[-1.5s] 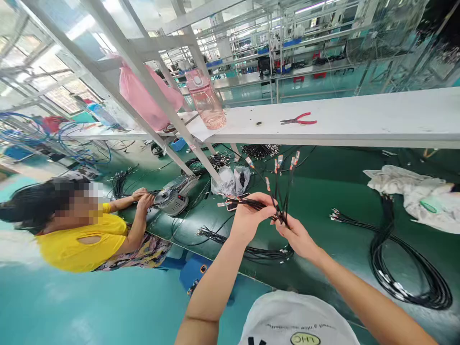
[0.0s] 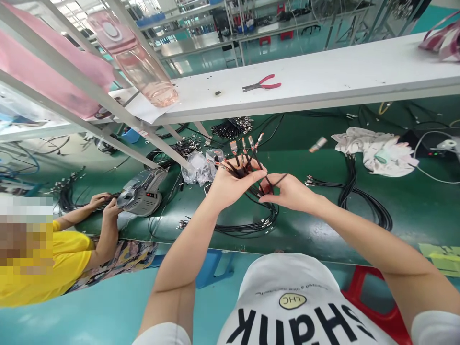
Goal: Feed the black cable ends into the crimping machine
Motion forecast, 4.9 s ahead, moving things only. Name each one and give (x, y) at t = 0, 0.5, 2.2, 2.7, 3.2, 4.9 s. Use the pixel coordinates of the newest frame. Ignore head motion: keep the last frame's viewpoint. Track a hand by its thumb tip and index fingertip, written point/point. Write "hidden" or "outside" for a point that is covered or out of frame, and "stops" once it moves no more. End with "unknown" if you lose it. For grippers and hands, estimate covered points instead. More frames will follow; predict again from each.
black cable bundle with tagged connectors: (264, 199) (262, 199) hidden (307, 190) (380, 182) hidden
clear plastic bag of parts: (199, 169) (199, 169) (199, 169) (199, 169) (199, 169) (188, 169)
left hand: (268, 172)/(262, 172) (256, 173)/(257, 158) (213, 224)/(226, 229) (295, 198)/(302, 191) (389, 178)/(383, 180) (162, 148)/(166, 150)
right hand: (261, 200)/(267, 195) (262, 185)/(255, 179) unknown

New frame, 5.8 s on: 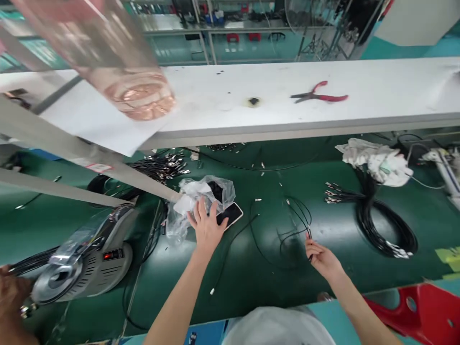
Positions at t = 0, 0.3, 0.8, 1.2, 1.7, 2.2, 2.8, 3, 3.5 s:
clear plastic bag of parts: (198, 203) (206, 208) stops
small bunch of thin black cables: (305, 225) (325, 246) (357, 260) (363, 259) (348, 255) (348, 255) (348, 255) (348, 255) (355, 259)
single black cable with tagged connector: hidden (314, 287) (371, 310) (349, 322) outside outside outside (380, 338) (347, 318)
left hand: (230, 219)/(221, 209) (314, 255)/(330, 270) (345, 281)/(347, 282) (291, 294)/(300, 288) outside outside (382, 340)/(377, 334) (358, 309)/(354, 303) (293, 263)/(274, 258)
right hand: (312, 243)/(311, 235) (357, 280)/(349, 272) (391, 289)/(381, 280) (389, 290)/(386, 279) outside outside outside (378, 307)/(357, 307) (361, 244)/(360, 236)

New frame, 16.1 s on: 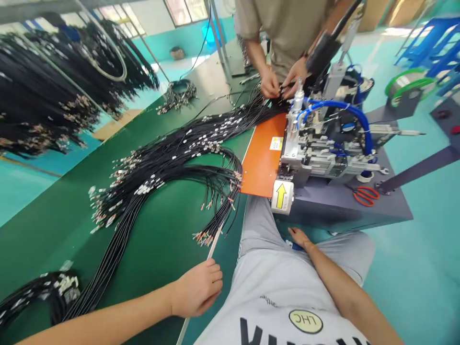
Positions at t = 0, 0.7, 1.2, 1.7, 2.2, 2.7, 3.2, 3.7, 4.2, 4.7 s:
black cable bundle with stripped ends: (149, 188) (149, 188) (144, 182) (135, 186) (132, 202) (134, 198) (135, 206) (121, 242) stops
black cable bundle with orange wire tips: (234, 163) (234, 163) (234, 163) (234, 163) (234, 163) (235, 163) (232, 162) (241, 151) (234, 147) (227, 150)
left hand: (219, 296)/(214, 298) (209, 178)/(218, 177) (193, 168)/(202, 165) (160, 166)/(167, 165) (148, 179)/(160, 184) (158, 211)/(152, 215) (159, 194)/(165, 189) (146, 179)/(132, 167) (131, 188)/(121, 183) (131, 162)/(125, 159)
right hand: (288, 232)/(290, 231) (302, 239)/(299, 241) (286, 217)/(282, 210) (238, 179)/(236, 173) (211, 176)/(212, 184) (205, 186)/(210, 188) (207, 196)/(215, 196) (224, 159)/(226, 161) (224, 166)/(226, 168) (222, 169)/(226, 173)

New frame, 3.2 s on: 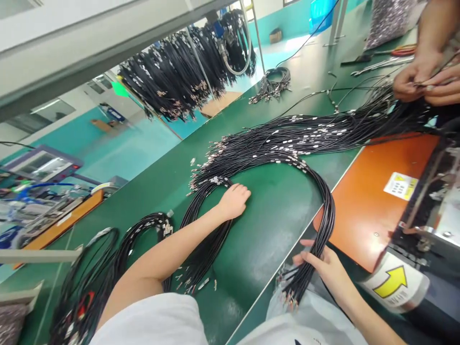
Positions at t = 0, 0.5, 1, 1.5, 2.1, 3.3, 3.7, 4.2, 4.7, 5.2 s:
black cable bundle with stripped ends: (214, 184) (198, 206) stops
black cable bundle with orange wire tips: (323, 190) (352, 188) (342, 180) (330, 180) (340, 198) (341, 196) (350, 188) stops
single black cable with stripped end: hidden hidden hidden hidden hidden hidden (352, 229) (399, 244) (425, 260) outside
left hand: (245, 205)/(250, 200) (235, 178)/(228, 163) (222, 181)/(216, 173) (228, 158)/(225, 153) (347, 186)/(330, 186) (327, 181)/(347, 179) (353, 233)/(348, 237) (391, 229)/(381, 232) (416, 257)/(415, 253) outside
right hand: (303, 250)/(305, 245) (362, 231)/(352, 223) (350, 234)/(341, 224) (337, 227)/(333, 227) (423, 333)/(387, 272) (330, 282)/(333, 266) (366, 294)/(345, 268) (435, 320)/(415, 289) outside/(457, 288) outside

